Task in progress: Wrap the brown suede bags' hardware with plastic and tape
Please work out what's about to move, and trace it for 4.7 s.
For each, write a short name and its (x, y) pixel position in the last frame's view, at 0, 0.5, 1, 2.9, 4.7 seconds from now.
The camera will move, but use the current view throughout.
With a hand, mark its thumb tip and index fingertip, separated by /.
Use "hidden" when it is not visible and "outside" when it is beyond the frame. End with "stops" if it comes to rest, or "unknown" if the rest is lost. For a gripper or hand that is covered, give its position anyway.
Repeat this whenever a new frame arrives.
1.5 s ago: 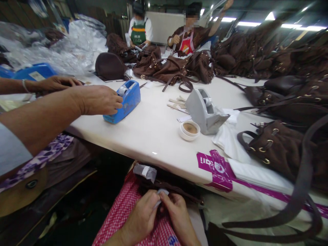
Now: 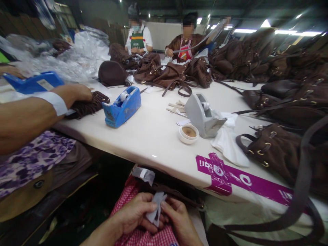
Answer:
brown suede bag with wrapped hardware: (168, 191) (167, 190) (167, 192) (165, 185) hidden
folded translucent plastic wrap: (156, 208) (155, 208) (156, 213) (158, 192) hidden
left hand: (162, 207)/(163, 207) (158, 202)/(161, 210) (159, 203)/(161, 214) unknown
right hand: (161, 202)/(158, 205) (159, 202)/(156, 199) (157, 198)/(156, 199) (158, 175)/(156, 176) unknown

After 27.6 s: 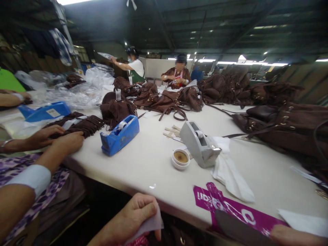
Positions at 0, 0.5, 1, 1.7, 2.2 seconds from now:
brown suede bag with gold eyelets: (182, 234) (186, 237) outside outside outside
long translucent plastic sleeve: (149, 224) (151, 225) (156, 239) outside outside
left hand: (159, 202)/(156, 225) (163, 205)/(160, 226) (172, 219)/(172, 234) (180, 240)/outside (161, 224)/(168, 239)

